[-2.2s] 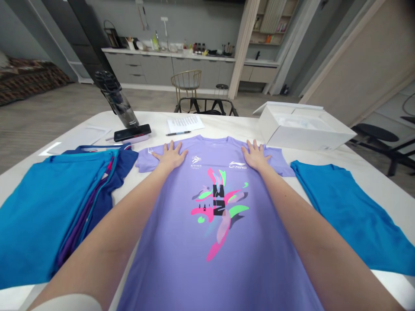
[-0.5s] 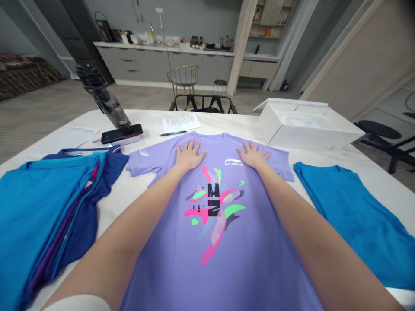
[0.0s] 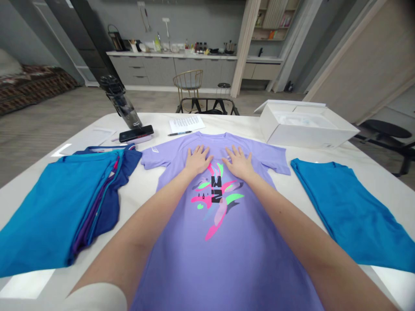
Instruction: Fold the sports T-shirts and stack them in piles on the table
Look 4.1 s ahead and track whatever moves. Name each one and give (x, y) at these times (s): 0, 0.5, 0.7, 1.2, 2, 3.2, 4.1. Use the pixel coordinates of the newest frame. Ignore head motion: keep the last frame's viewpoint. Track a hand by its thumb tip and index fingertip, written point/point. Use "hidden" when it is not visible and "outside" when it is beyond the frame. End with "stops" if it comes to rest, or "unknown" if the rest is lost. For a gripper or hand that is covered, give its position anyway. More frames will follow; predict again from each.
left hand: (213, 155)/(209, 148) (220, 187)/(217, 172) (220, 185)/(217, 171) (223, 149)/(218, 142) (204, 144)/(197, 137) (243, 139)/(244, 141) (214, 134)/(218, 146)
right hand: (223, 157)/(226, 149) (223, 187)/(225, 173) (228, 182)/(230, 170) (245, 155)/(249, 150) (252, 149)/(259, 145) (284, 148)/(283, 151) (220, 135)/(216, 138)

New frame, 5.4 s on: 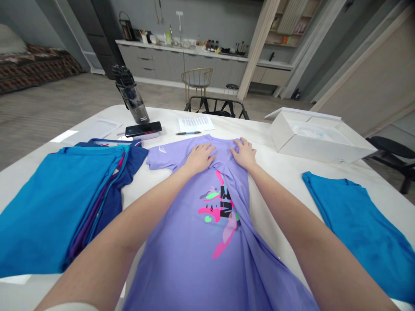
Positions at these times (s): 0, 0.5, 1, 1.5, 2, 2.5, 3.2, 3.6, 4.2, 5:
lavender printed sports T-shirt: (211, 218) (208, 219) (210, 221) (208, 218) (209, 224) (204, 231) (204, 232) (203, 229) (204, 218) (209, 219)
left hand: (213, 156)/(214, 148) (226, 192)/(227, 178) (228, 208)/(226, 190) (248, 241)/(251, 231) (269, 274)/(277, 261) outside outside outside outside (196, 223)/(198, 218)
right hand: (231, 149)/(233, 142) (236, 180)/(235, 170) (248, 218)/(243, 205) (267, 259)/(264, 249) outside outside outside outside outside (231, 190)/(229, 190)

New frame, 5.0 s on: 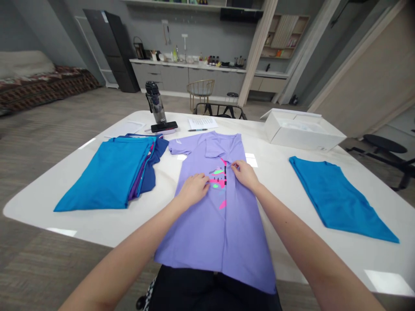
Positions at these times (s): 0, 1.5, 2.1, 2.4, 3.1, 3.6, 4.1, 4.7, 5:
left hand: (208, 184)/(209, 183) (187, 132)/(184, 135) (208, 135)/(210, 134) (209, 137)/(209, 136) (216, 129)/(215, 129) (219, 150)/(221, 149) (215, 167)/(214, 165) (212, 183)/(212, 172) (206, 185)/(203, 185)
right hand: (233, 166)/(231, 166) (198, 133)/(197, 134) (224, 137)/(226, 144) (224, 148)/(230, 150) (238, 135)/(241, 136) (232, 150)/(233, 146) (231, 170)/(229, 167) (224, 166)/(221, 161) (217, 157)/(215, 157)

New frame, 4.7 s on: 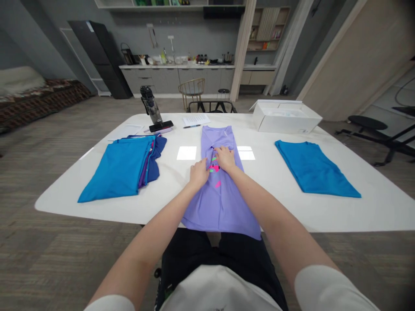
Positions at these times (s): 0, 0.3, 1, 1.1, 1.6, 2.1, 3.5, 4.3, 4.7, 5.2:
lavender printed sports T-shirt: (219, 175) (219, 175) (221, 177) (221, 176) (224, 175) (224, 176) (225, 176) (224, 173) (223, 167) (224, 163)
left hand: (207, 169)/(207, 161) (203, 172)/(200, 172) (209, 186)/(212, 184) (210, 187)/(212, 185) (212, 202)/(210, 199) (216, 221)/(218, 217) (196, 227)/(215, 231) (211, 202)/(208, 201) (209, 189)/(206, 190) (209, 194)/(208, 189)
right hand: (217, 154)/(214, 151) (211, 148)/(209, 149) (220, 167)/(216, 165) (217, 175)/(212, 173) (226, 179)/(222, 179) (225, 203)/(220, 202) (243, 221)/(235, 222) (252, 202)/(249, 201) (241, 189)/(246, 191) (242, 191)/(250, 185)

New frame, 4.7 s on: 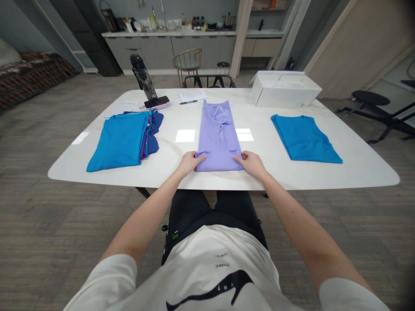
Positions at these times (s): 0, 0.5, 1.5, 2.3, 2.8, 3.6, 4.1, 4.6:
lavender printed sports T-shirt: (219, 136) (219, 133) (218, 118) (218, 116) (218, 113) (218, 121) stops
left hand: (206, 157)/(203, 158) (205, 161)/(204, 158) (209, 105)/(207, 106) (207, 100)/(203, 98) (206, 105)/(206, 96) (205, 106)/(205, 101) stops
right hand: (235, 157)/(239, 159) (236, 159)/(243, 153) (226, 108)/(231, 107) (229, 102)/(231, 102) (228, 102)/(229, 96) (230, 103)/(232, 103) (231, 105)/(229, 105) (231, 101)/(229, 102)

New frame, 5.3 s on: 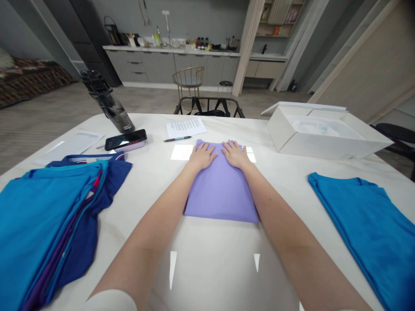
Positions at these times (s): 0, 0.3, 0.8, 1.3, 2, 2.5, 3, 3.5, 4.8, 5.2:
lavender printed sports T-shirt: (220, 181) (220, 181) (220, 181) (220, 181) (220, 181) (220, 181) (220, 181) (218, 188) (220, 216) (221, 211)
left hand: (217, 153)/(214, 146) (211, 149)/(208, 141) (219, 154)/(214, 146) (219, 168)/(220, 161) (218, 185)/(217, 175) (221, 207)/(215, 187) (200, 232)/(202, 210) (186, 238)/(194, 231) (193, 205)/(196, 192) (196, 182)/(191, 165)
right hand: (223, 147)/(223, 141) (229, 145)/(236, 139) (222, 150)/(226, 143) (222, 165)/(221, 157) (225, 182)/(224, 173) (225, 205)/(229, 187) (248, 234)/(242, 215) (257, 239)/(249, 229) (245, 197)/(248, 184) (234, 178)/(241, 170)

